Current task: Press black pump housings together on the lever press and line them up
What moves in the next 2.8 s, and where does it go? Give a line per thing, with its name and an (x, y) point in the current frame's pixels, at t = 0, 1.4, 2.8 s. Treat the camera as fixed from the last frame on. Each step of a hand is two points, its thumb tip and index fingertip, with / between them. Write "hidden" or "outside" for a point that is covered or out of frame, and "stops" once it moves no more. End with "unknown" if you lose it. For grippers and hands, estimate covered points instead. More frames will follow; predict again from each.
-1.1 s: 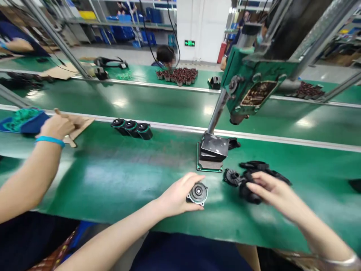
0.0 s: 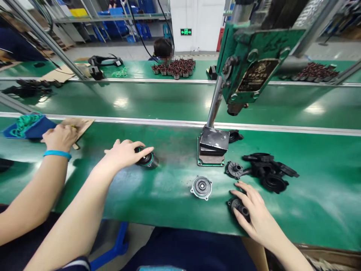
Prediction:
black pump cover with spout: (239, 209) (212, 182) (212, 182)
black pump housing with green seal: (147, 157) (148, 169) (148, 169)
left hand: (153, 148)/(145, 145) (213, 197)/(209, 172) (213, 197)/(209, 173)
right hand: (234, 209)/(233, 193) (210, 186)/(212, 176) (210, 186)/(213, 177)

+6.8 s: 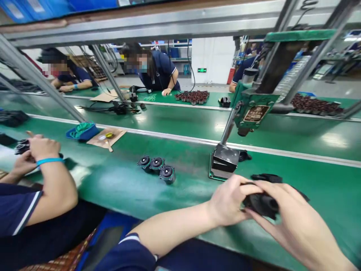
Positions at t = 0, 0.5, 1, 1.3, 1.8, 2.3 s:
black pump housing with green seal: (254, 202) outside outside stops
black pump cover with spout: (269, 205) outside outside outside hidden hidden
black pump housing with green seal: (167, 174) (173, 174) (223, 192) (224, 192) (216, 192) (216, 192)
black pump cover with spout: (244, 184) (244, 184) (239, 188) (245, 187) (226, 189) (227, 190)
left hand: (260, 216)/(259, 186) (176, 181)/(180, 166) (226, 204)/(223, 177) (225, 204)/(221, 181) stops
right hand: (248, 210)/(252, 184) outside (240, 190)/(240, 184) (247, 190)/(247, 183) (226, 192)/(225, 183) (227, 193)/(224, 183)

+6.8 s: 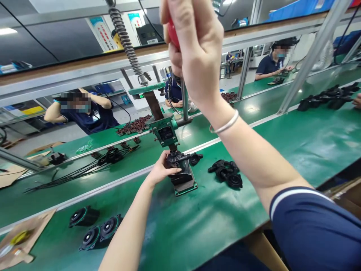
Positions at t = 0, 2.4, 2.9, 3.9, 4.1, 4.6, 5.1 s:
black pump housing with green seal: (176, 165) hidden hidden (287, 145) stops
black pump cover with spout: (177, 157) hidden hidden (242, 153) hidden hidden hidden
black pump housing with green seal: (111, 227) (130, 227) (146, 219) (173, 206) (167, 209) stops
black pump cover with spout: hidden hidden hidden (198, 189) (184, 202) stops
left hand: (181, 169)/(174, 155) (148, 231)/(149, 206) unknown

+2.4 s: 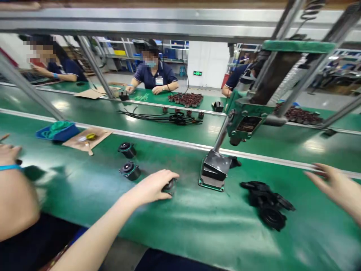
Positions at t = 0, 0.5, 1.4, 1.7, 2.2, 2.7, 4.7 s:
black pump housing with green seal: (169, 185) (183, 189) (211, 198) (203, 195) (201, 193) (201, 193) (232, 158)
black pump cover with spout: hidden hidden (232, 193) (209, 189) (205, 188) (206, 188) (240, 152)

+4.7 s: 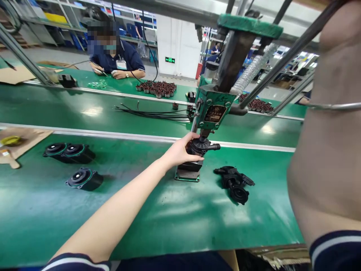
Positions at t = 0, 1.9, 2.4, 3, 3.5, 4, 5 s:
black pump housing with green seal: (195, 151) (193, 150) (202, 199) (292, 177) stops
black pump cover with spout: (202, 145) (199, 145) (208, 200) (307, 174) stops
black pump housing with green seal: (83, 179) (83, 179) (83, 179) (94, 176) (175, 193) (183, 196) (182, 198)
black pump cover with spout: hidden hidden hidden hidden (232, 199) (204, 207) (195, 194)
left hand: (203, 160)/(199, 140) (202, 162)/(200, 140) (206, 223)/(202, 186) (99, 179)/(104, 163) (180, 207)/(181, 175) (180, 208)/(180, 178) (184, 210)/(180, 185)

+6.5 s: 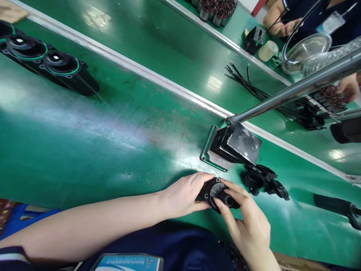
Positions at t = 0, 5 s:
left hand: (213, 206)/(217, 178) (212, 184)/(231, 137)

